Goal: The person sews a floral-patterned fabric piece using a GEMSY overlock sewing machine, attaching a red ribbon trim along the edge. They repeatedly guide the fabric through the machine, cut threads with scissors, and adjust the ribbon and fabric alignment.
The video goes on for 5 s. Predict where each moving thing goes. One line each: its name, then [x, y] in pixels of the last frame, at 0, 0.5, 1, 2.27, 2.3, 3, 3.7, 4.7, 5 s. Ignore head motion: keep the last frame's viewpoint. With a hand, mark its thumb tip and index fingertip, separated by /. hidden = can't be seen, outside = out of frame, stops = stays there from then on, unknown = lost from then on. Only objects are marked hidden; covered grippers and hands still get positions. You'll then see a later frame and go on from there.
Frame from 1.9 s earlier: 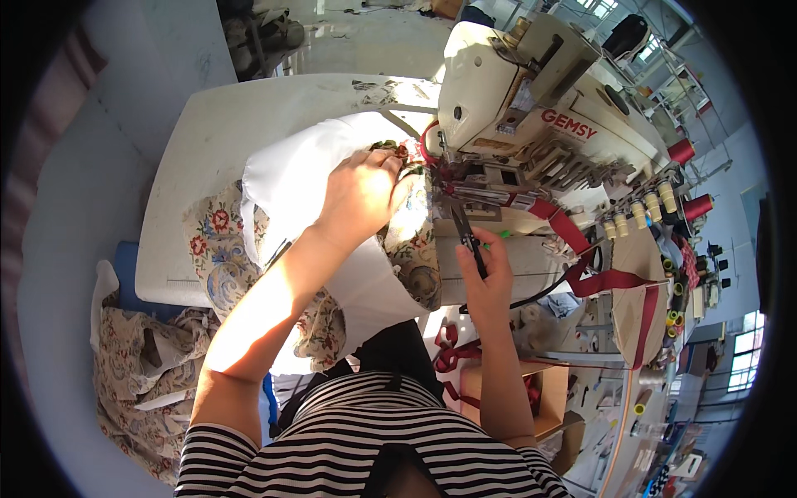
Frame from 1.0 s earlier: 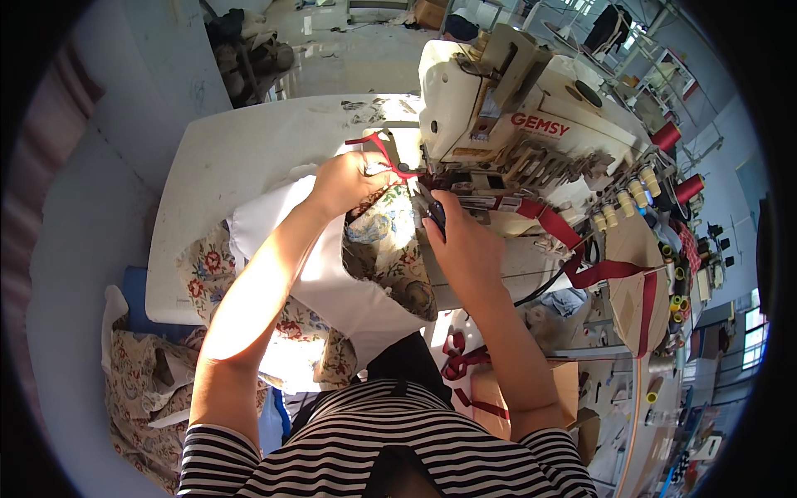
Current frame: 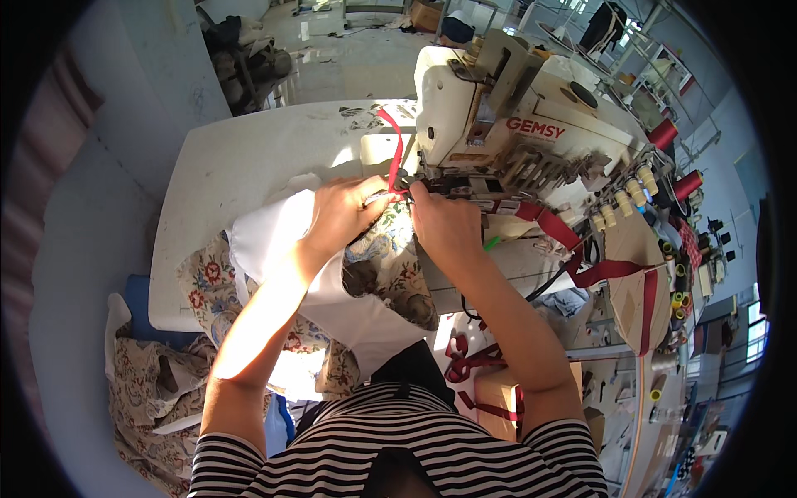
floral fabric piece with white panel: [324, 284] [325, 294] [330, 290] [320, 306] [320, 306] [319, 312] stops
black thread snips: [410, 194] [408, 200] [410, 199] [412, 222] [412, 221] [401, 248] [404, 247] [410, 239] [404, 246]
short red ribbon end: [398, 143] [385, 150] [382, 153] [347, 204] stops
left hand: [389, 198]/[386, 190] [387, 202]/[384, 194] [387, 205]/[384, 196] [373, 224]/[380, 228] [373, 225]/[380, 228] [365, 222]/[374, 223] [374, 223]/[383, 227] stops
right hand: [414, 207]/[421, 200] [417, 214]/[422, 208] [424, 211]/[425, 207] [396, 224]/[402, 217] [397, 222]/[401, 216] [399, 261]/[392, 241] [401, 258]/[393, 239] stops

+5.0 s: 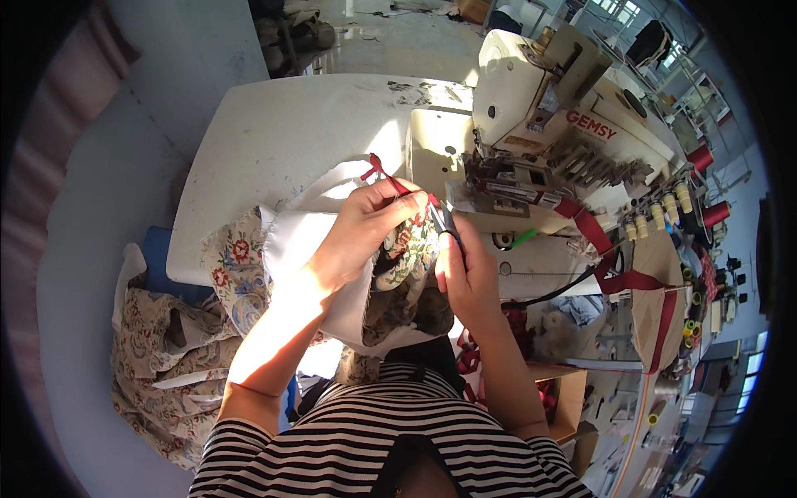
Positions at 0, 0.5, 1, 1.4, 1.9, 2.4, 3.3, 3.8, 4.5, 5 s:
floral fabric piece with white panel: [351, 286] [351, 288] [351, 283] [353, 287] [315, 270] [318, 269] [321, 267] [354, 278] [354, 278] [345, 271]
black thread snips: [446, 227] [446, 228] [531, 205] [461, 214] [435, 247] [452, 243] [610, 267] [533, 297] [543, 278] [548, 269]
short red ribbon end: [386, 176] [391, 176] [378, 188] [380, 189] [414, 193] [419, 198] [440, 220] [479, 286] hidden hidden
left hand: [420, 198]/[427, 204] [421, 199]/[429, 204] [414, 210]/[419, 218] [411, 210]/[411, 207] [410, 229]/[419, 230] [413, 230]/[420, 232] [405, 240]/[410, 241] [387, 234]/[394, 231] [330, 261]/[332, 242] [306, 290]/[288, 253]
right hand: [446, 239]/[436, 218] [442, 239]/[436, 220] [522, 214]/[512, 192] [437, 222]/[441, 215] [431, 245]/[430, 230] [435, 242]/[444, 223] [589, 257]/[592, 253] [512, 299]/[503, 305] [511, 266]/[519, 250] [381, 244]/[378, 235]

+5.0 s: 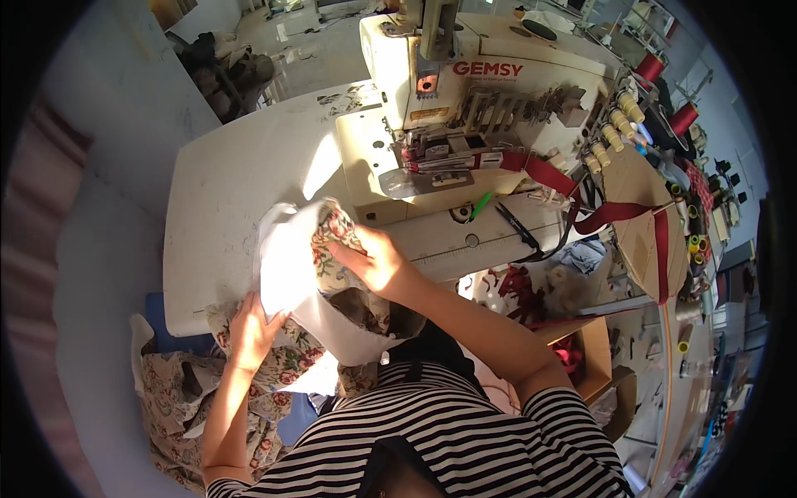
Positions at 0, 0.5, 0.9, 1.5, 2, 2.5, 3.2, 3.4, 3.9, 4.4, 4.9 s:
floral fabric piece with white panel: [318, 286] [123, 96] [281, 230] [233, 192] [323, 235] [312, 223] [315, 221] [315, 220] [320, 216] [315, 215] [330, 219]
right hand: [331, 252]/[329, 245] outside [319, 197]/[320, 187] [283, 245]/[270, 246] [394, 229]/[394, 244] [425, 207]/[411, 223] [426, 205]/[415, 228] [425, 207]/[413, 227] [420, 226]/[412, 241] [421, 245]/[412, 259] [402, 233]/[406, 253]

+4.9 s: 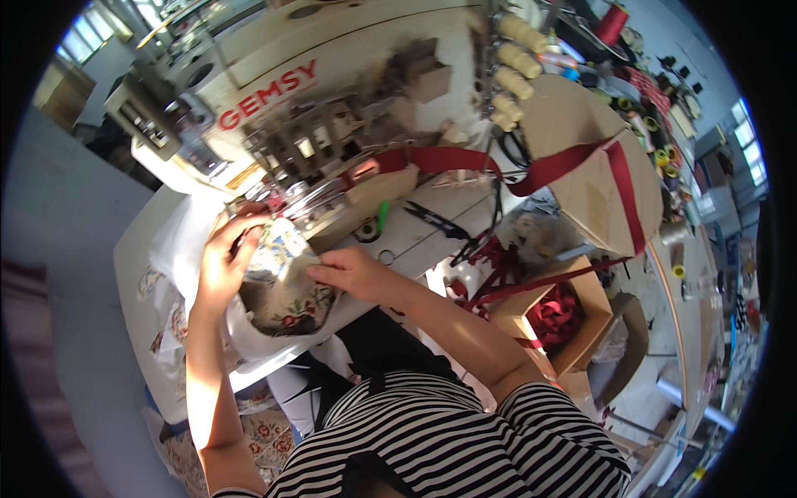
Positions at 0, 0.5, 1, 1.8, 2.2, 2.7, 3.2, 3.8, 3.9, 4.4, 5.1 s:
floral fabric piece with white panel: [243, 280] [237, 264] [228, 283] [225, 288] [232, 280] [236, 277] [232, 292] [250, 300] [248, 294] [225, 266] [228, 298]
long red ribbon trim: [554, 167] [555, 170] [566, 144] [566, 144] [566, 144] [566, 144] [566, 144] [566, 144] [566, 144] [566, 144] [558, 136]
left hand: [257, 232]/[266, 221] [295, 322]/[292, 310] [297, 350]/[284, 344] [272, 264]/[254, 221] [275, 262]/[263, 229] [247, 241]/[244, 214] [328, 328]/[315, 296] [252, 245]/[247, 220] [247, 239]/[244, 215] [284, 319]/[276, 307] [336, 344]/[328, 344]
right hand: [310, 272]/[325, 287] [630, 188]/[645, 177] [499, 268]/[486, 255] [349, 303]/[325, 294] [362, 295]/[341, 290] [328, 274]/[304, 271] [329, 301]/[310, 295] [331, 289]/[308, 290] [325, 284]/[301, 282] [317, 292]/[303, 292] [599, 142]/[596, 134]

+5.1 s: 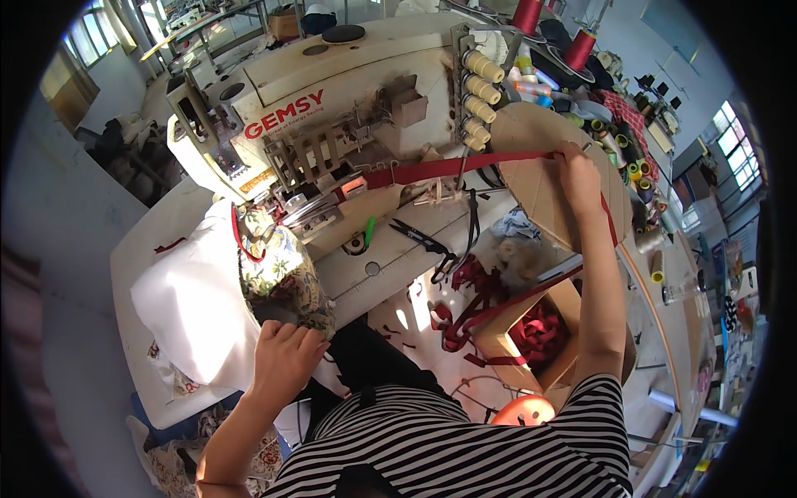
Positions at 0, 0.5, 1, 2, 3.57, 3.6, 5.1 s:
floral fabric piece with white panel: [224, 299] [228, 304] [237, 311] [222, 294] [233, 305] [232, 305] [249, 315]
long red ribbon trim: [523, 156] [506, 186] stops
left hand: [322, 347]/[314, 345] [334, 354]/[324, 352] [273, 273]/[266, 259] [319, 353]/[304, 350] [266, 254]/[275, 239] [266, 252]/[275, 237] [258, 249]/[259, 236]
right hand: [561, 157]/[558, 150] [326, 287]/[326, 267] [329, 302]/[320, 307] [298, 289]/[293, 298] [313, 276]/[298, 282] [312, 274]/[297, 280] [315, 290]/[296, 292]

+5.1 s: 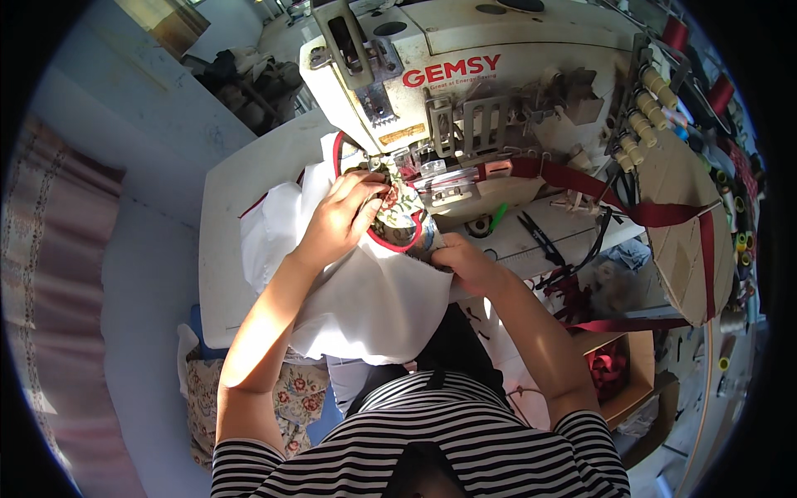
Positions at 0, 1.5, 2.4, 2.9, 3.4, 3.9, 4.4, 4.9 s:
floral fabric piece with white panel: [349, 268] [322, 235] [316, 240] [321, 235] [315, 235] [314, 234] [315, 230] [332, 239]
long red ribbon trim: [660, 215] [674, 200] [656, 227] stops
left hand: [378, 203]/[382, 190] [293, 347]/[304, 339] [390, 228]/[392, 208] [390, 212]/[392, 198] [402, 229]/[408, 213] [392, 212]/[402, 200] [386, 200]/[395, 189] [437, 293]/[432, 288]
right hand: [427, 260]/[405, 256] [702, 222]/[704, 201] [417, 256]/[403, 258] [431, 252]/[414, 255] [425, 246]/[415, 255] [423, 242]/[406, 245] [421, 225]/[398, 237] [350, 315]/[341, 291]

